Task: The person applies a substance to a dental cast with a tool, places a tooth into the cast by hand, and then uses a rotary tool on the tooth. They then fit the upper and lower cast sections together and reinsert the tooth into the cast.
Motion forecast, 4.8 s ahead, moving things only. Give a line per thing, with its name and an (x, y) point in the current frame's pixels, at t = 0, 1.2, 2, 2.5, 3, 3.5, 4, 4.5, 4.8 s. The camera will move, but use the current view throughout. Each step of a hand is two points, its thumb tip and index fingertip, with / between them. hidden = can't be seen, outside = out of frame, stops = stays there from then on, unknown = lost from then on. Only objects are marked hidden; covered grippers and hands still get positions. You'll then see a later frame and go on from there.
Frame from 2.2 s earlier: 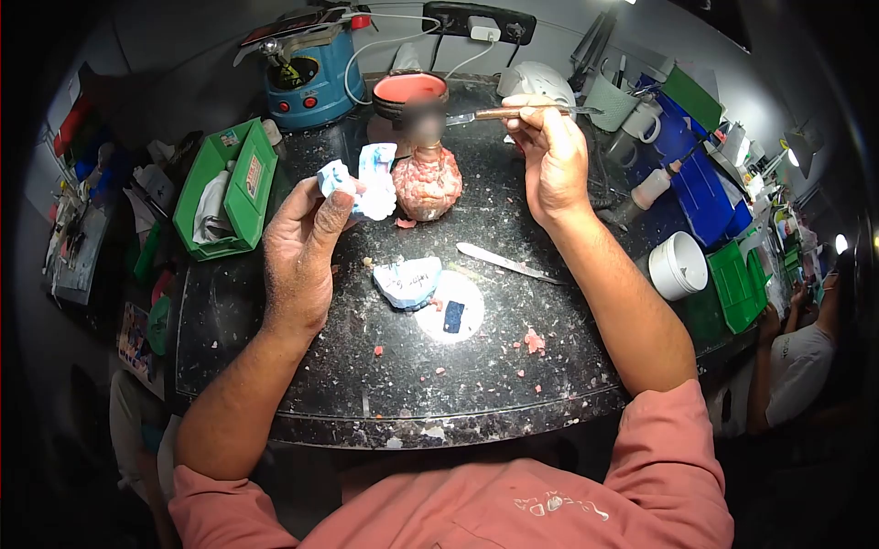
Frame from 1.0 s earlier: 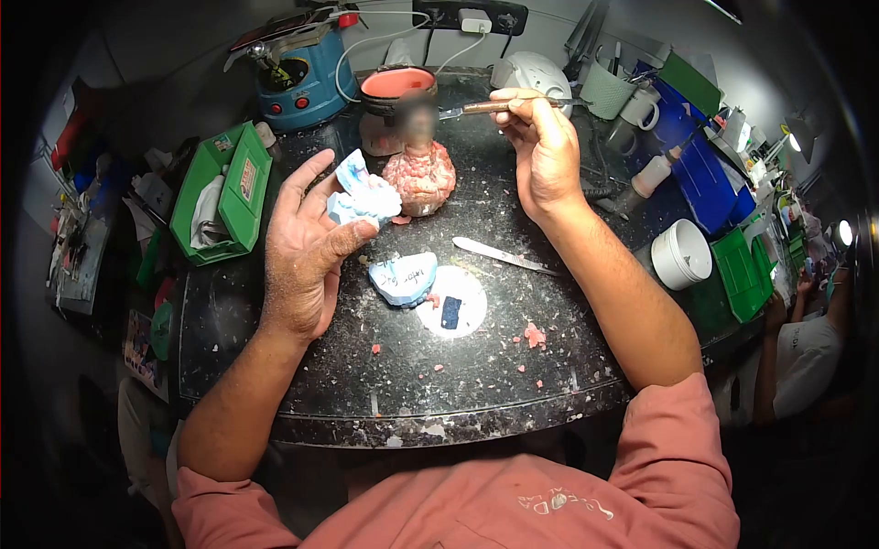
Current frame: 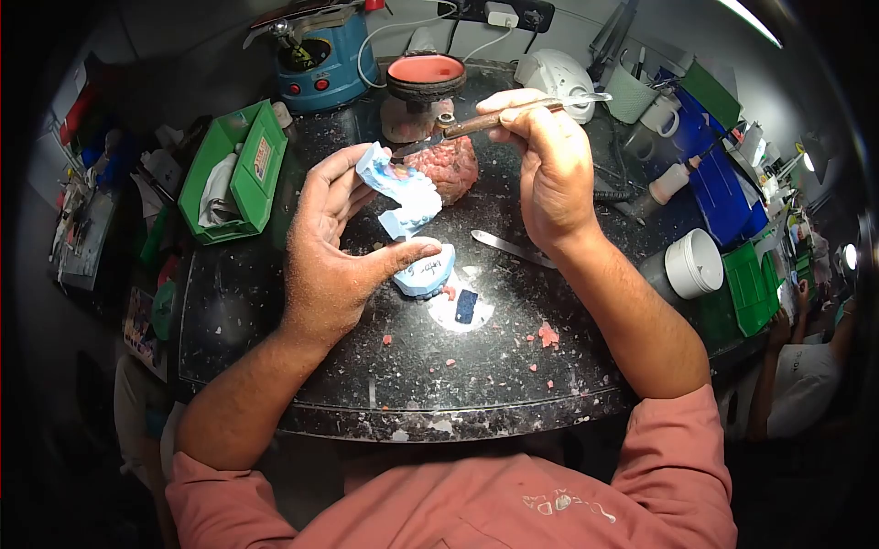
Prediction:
blue U-shaped lower dental cast: (405, 192) (385, 203) (383, 204) (383, 205) (382, 205) (380, 207) (361, 210) (352, 218) (361, 228)
wooden-handled wax knife: (504, 118) (501, 124) (502, 130) (502, 131) (502, 130) (514, 116) (586, 211) (600, 392) (543, 436)
left hand: (436, 252)/(374, 147) (351, 213)/(383, 152) (353, 219)/(381, 148) (348, 217)/(382, 150) (345, 215)/(384, 151) (332, 208)/(384, 153) (272, 176)/(385, 159) (295, 167)/(387, 165) (262, 190)/(392, 165)
right hand: (522, 112)/(493, 109) (533, 115)/(503, 110) (529, 121)/(494, 119) (530, 125)/(499, 125) (526, 125)/(495, 124) (544, 109)/(514, 107) (598, 163)/(575, 191) (655, 416)/(643, 386) (588, 483)/(571, 456)

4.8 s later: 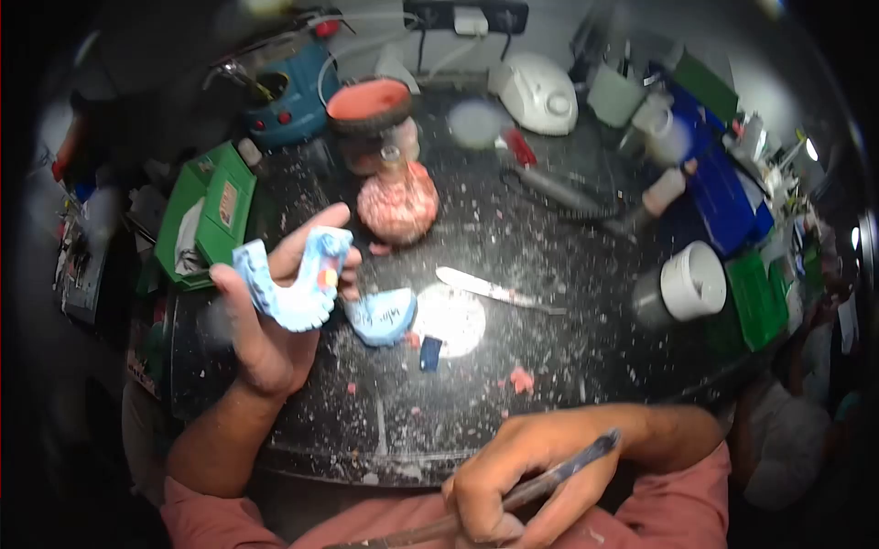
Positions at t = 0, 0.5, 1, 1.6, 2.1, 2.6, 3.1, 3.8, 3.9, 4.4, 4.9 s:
blue U-shaped lower dental cast: (297, 294) (293, 327) (291, 331) (288, 332) (281, 318) (282, 308) (276, 311) (268, 313) (262, 317) stops
wooden-handled wax knife: (481, 511) (579, 239) (562, 225) (562, 209) (563, 195) (489, 107) (498, 112) (454, 146) (413, 228) (382, 295) (389, 294)
left hand: (190, 275)/(333, 215) (170, 364)/(334, 223) (169, 373)/(334, 226) (164, 374)/(333, 224) (173, 283)/(338, 231) (197, 268)/(319, 222) (192, 278)/(309, 234) (182, 276)/(297, 221) (174, 279)/(287, 220) (167, 287)/(288, 221) (165, 288)/(285, 222)
right hand: outside/(510, 532) (610, 206)/(577, 203) (602, 204)/(577, 205) unknown

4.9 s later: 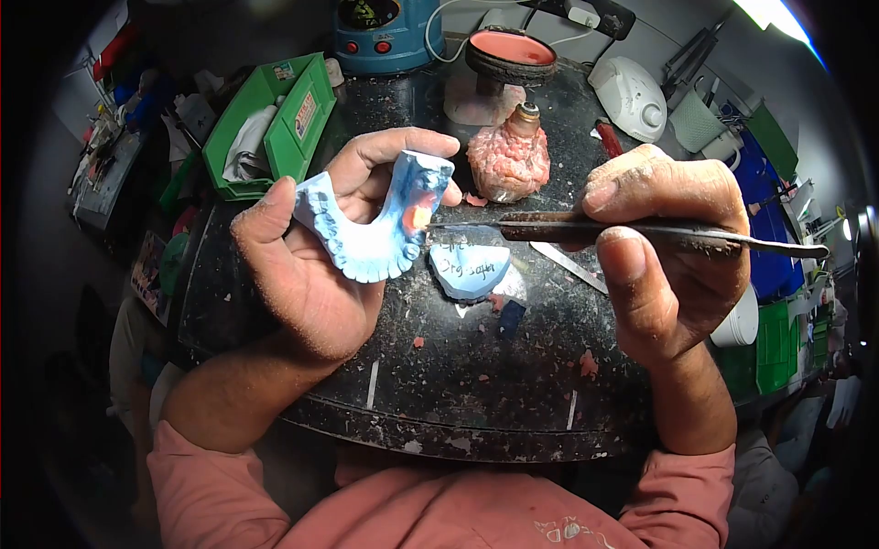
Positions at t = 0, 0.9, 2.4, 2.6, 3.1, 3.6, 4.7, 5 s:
blue U-shaped lower dental cast: (375, 236) (372, 206) (435, 210) (436, 215) (437, 219) stops
wooden-handled wax knife: (624, 233) (670, 102) (617, 122) (589, 145) (587, 157) (585, 161) (590, 161) (595, 161)
left hand: (255, 159)/(430, 133) (332, 143)/(431, 163) (412, 174)/(424, 212) (416, 187)/(422, 222) (415, 191)/(433, 223) (409, 189)/(433, 221) (408, 186)/(452, 205) (402, 182)/(446, 198)
right hand: (601, 252)/(627, 188) (713, 110)/(682, 79) (661, 110)/(625, 103) (631, 132)/(595, 117) (614, 147)/(584, 124) (610, 149)/(581, 133) (614, 144)/(588, 131) (620, 142)/(593, 130)

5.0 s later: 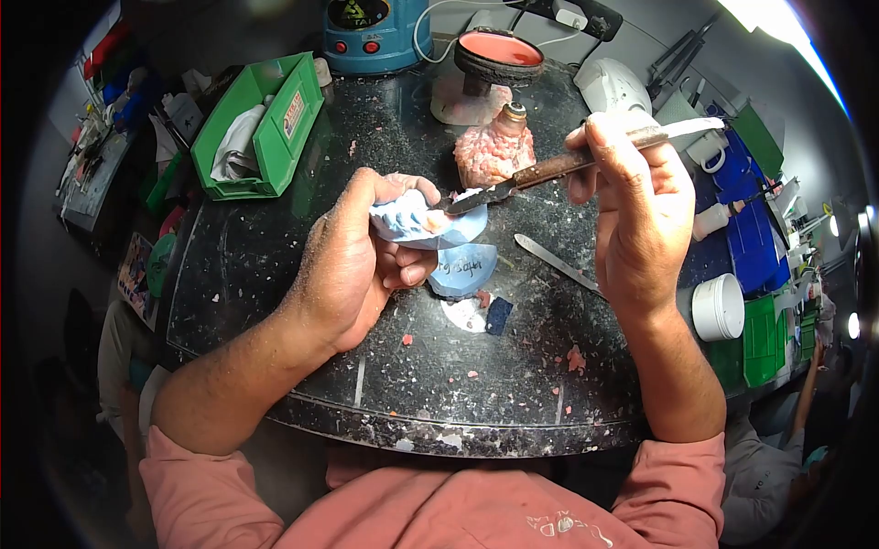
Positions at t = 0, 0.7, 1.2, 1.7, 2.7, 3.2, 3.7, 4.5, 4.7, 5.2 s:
blue U-shaped lower dental cast: (427, 224) (426, 222) (414, 201) (409, 198) (407, 200) (412, 200) (409, 199) (429, 245) (434, 253) (423, 220)
wooden-handled wax knife: (582, 159) (588, 165) (584, 255) (573, 250) (573, 254) (573, 253) (572, 248) (571, 246) (572, 246) (556, 213)
left hand: (392, 180)/(435, 196) (385, 177)/(429, 192) (388, 151)/(396, 161) (342, 170)/(383, 159) (352, 182)/(369, 148) (356, 173)/(386, 157) (353, 170)/(381, 155) (394, 267)/(371, 187) (396, 282)/(376, 197) (370, 181)/(420, 161)
right hand: (606, 140)/(581, 129) (613, 144)/(585, 132) (574, 254)/(597, 274) (575, 256)/(600, 268) (574, 260)/(596, 272) (572, 258)/(598, 275) (572, 257)/(598, 275) (571, 258)/(599, 271) (572, 258)/(598, 271) (556, 267)/(562, 260)

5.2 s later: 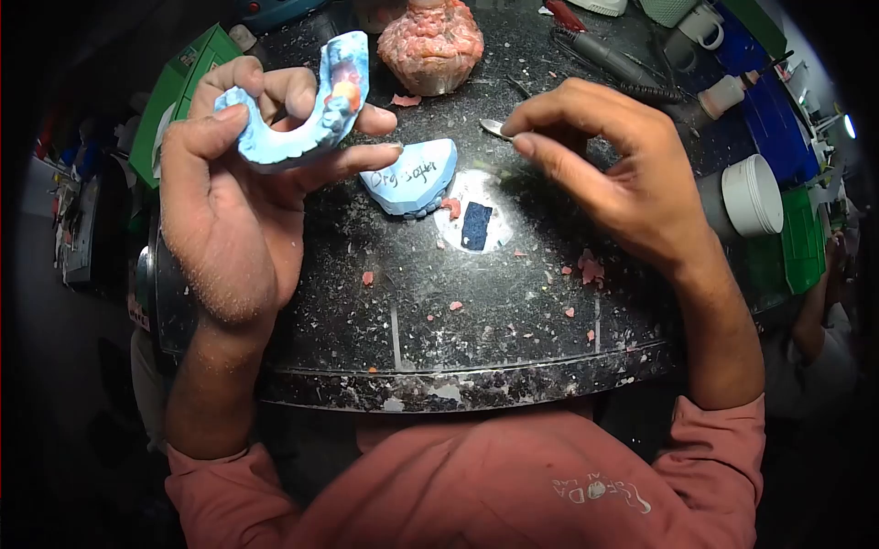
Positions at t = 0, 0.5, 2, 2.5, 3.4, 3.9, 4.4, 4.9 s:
blue U-shaped lower dental cast: (308, 126) (239, 94) (302, 157) stops
small artificial tooth: hidden (345, 159) (550, 147) (551, 139) (527, 106) (520, 113) (542, 131) (550, 143)
left hand: (219, 107)/(292, 62) (181, 88)/(228, 57) (355, 86)/(373, 63) (541, 182)/(533, 152) (527, 132)/(529, 91) (501, 118)/(497, 100) (511, 132)/(514, 105) (525, 152)/(526, 123)
right hand: (530, 147)/(537, 137) (383, 164)/(389, 150) (597, 157)/(593, 113) (559, 179)/(567, 142) (605, 128)/(593, 102) (653, 107)/(680, 113) (641, 95)/(659, 54) (622, 83)/(664, 96)

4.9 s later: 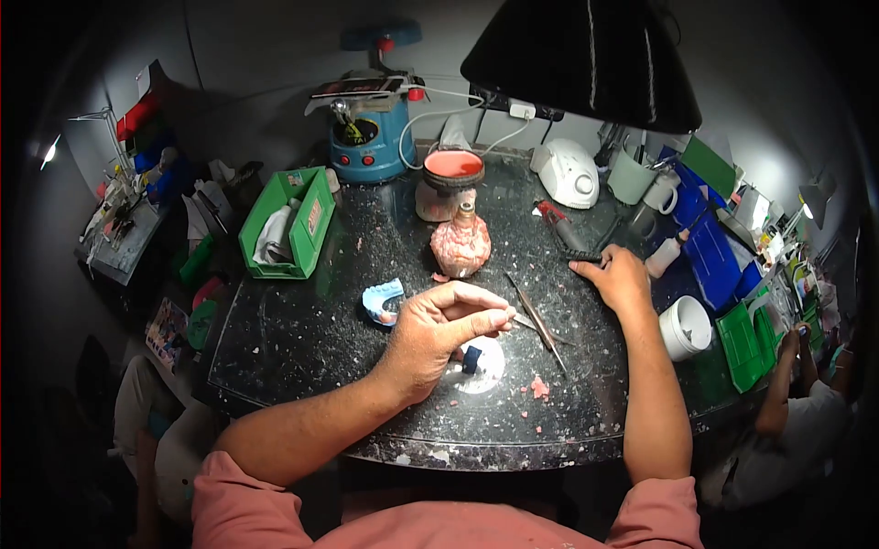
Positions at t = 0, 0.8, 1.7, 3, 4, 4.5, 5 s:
small artificial tooth: (511, 314) (505, 306) (486, 296) (485, 295) (507, 293) (519, 291) (500, 309)
gray rotary handpiece: (574, 240) (621, 282) (585, 340) (589, 340) hidden hidden (571, 285)
left hand: (497, 318)/(500, 305) (488, 311)/(490, 302) (474, 297)/(480, 290) (472, 294)/(479, 288) (498, 321)/(495, 282) (442, 293)/(441, 272) (393, 334)/(398, 281)
right hand: (576, 268)/(608, 271) (586, 272)/(593, 264) (548, 330)/(548, 300) (545, 326)/(544, 303) (527, 311)/(533, 300) (528, 303)/(524, 284) (513, 318)/(509, 300)

